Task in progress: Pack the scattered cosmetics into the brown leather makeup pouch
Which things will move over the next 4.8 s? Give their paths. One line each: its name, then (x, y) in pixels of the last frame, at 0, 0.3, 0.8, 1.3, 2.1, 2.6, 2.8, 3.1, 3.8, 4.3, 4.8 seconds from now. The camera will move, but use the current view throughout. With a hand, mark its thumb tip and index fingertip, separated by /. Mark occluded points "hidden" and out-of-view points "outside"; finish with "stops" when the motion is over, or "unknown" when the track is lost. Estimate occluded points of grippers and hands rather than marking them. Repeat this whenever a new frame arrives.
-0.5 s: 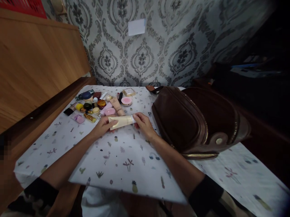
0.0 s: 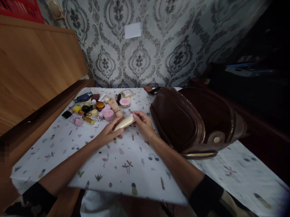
cream tube with white cap: (124, 123) (123, 130) (116, 130) (118, 127) (122, 121) (124, 123) (125, 124) (124, 124) (123, 122) (131, 117) (127, 118)
left hand: (123, 128)/(124, 115) (126, 130)/(125, 116) (120, 122)/(117, 119) (109, 113)/(109, 122) (113, 117)/(114, 120) (120, 126)/(116, 121) (122, 128)/(117, 121) (121, 127)/(117, 121) (119, 125)/(118, 122) (129, 119)/(129, 116) (109, 119)/(106, 113)
right hand: (133, 114)/(130, 113) (126, 118)/(126, 115) (119, 122)/(113, 119) (115, 130)/(119, 127) (128, 117)/(129, 121) (125, 123)/(126, 119) (125, 124)/(124, 121) (127, 124)/(125, 120) (128, 126)/(125, 123) (135, 121)/(132, 116) (132, 122)/(129, 118)

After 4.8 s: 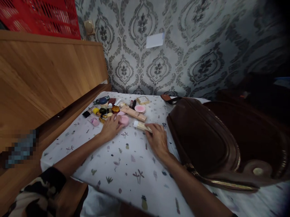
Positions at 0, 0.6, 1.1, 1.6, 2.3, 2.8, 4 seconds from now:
peach jar with navy lid: (103, 102) (103, 102) (103, 102) (103, 102) (104, 102) (108, 113) (129, 137)
left hand: (123, 124)/(121, 118) (118, 116)/(114, 106) (106, 116)/(109, 109) (98, 111)/(99, 109) (103, 106)/(101, 99) (108, 105)/(106, 108) (129, 148)/(128, 128)
right hand: (146, 130)/(144, 126) (147, 130)/(145, 126) (147, 130)/(145, 126) (147, 130)/(145, 126) (146, 130)/(145, 126) (146, 130)/(145, 126) (131, 136)/(131, 132)

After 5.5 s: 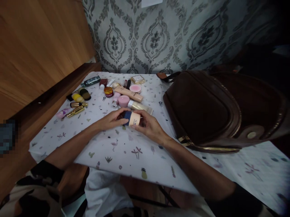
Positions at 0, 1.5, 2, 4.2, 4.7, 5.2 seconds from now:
cream tube with white cap: (140, 107) (140, 107) (140, 107) (147, 111) (131, 106) (123, 106)
peach jar with navy lid: (132, 119) (135, 118) (136, 120) hidden (156, 104) (156, 107)
large beige tube: (128, 93) (128, 93) (128, 93) (128, 93) (123, 88) (123, 88)
round pink jar: (124, 101) (124, 101) (124, 101) (124, 101) (109, 98) (111, 100)
left hand: (128, 120)/(132, 113) (130, 127)/(134, 109) (132, 126)/(135, 109) (148, 114)/(149, 106) (132, 110)/(133, 104) (155, 114)/(153, 98)
right hand: (130, 126)/(132, 114) (139, 109)/(131, 115) (137, 111)/(131, 115) unknown

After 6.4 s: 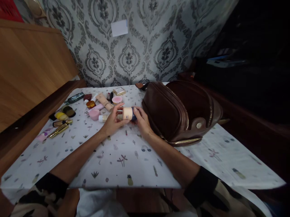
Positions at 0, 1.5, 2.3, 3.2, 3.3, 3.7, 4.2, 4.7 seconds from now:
peach jar with navy lid: (129, 114) (127, 118) (141, 125) (178, 93) (181, 84) (169, 103) hidden hidden
left hand: (129, 120)/(124, 105) (127, 110)/(129, 114) (167, 99)/(174, 95) (155, 108)/(160, 105) (156, 107)/(163, 105) stops
right hand: (133, 107)/(131, 109) (124, 117)/(126, 110) (135, 125)/(138, 117) (202, 73)/(167, 88) (203, 67)/(174, 81) (164, 107)/(168, 101) (155, 106)/(164, 98) (155, 103)/(163, 98)

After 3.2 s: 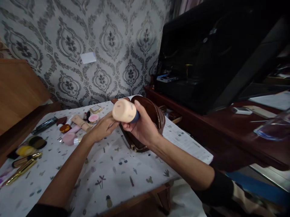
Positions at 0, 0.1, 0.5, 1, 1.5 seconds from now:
peach jar with navy lid: (126, 112) (129, 104) (135, 114) hidden hidden
right hand: (133, 98)/(120, 108) (136, 93)/(126, 101) (132, 119)/(134, 112) (126, 119)/(133, 110) (126, 116)/(132, 111)

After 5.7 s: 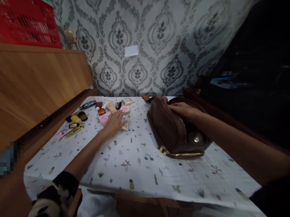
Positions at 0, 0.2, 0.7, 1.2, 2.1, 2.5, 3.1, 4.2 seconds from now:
large beige tube: (112, 108) (112, 108) (112, 108) (113, 110) (116, 114) stops
round pink jar: (104, 119) (103, 120) (100, 123) (96, 124) (96, 124) (96, 124) (96, 124) (85, 123)
pink tube with silver cap: hidden (106, 115) (106, 115) (106, 115) (107, 114) (99, 116) (84, 121) hidden
left hand: (126, 120)/(125, 113) (117, 124)/(115, 116) (101, 125)/(103, 118) (116, 117)/(119, 112) (101, 116)/(103, 114) (91, 121)/(92, 119) (107, 112)/(104, 109) (105, 114)/(105, 105)
right hand: (165, 104)/(166, 109) (173, 97)/(172, 95) (126, 133)/(123, 128) (126, 133)/(123, 128) (126, 134)/(123, 128) (127, 134)/(123, 129) (122, 136)/(119, 131) (124, 133)/(125, 125)

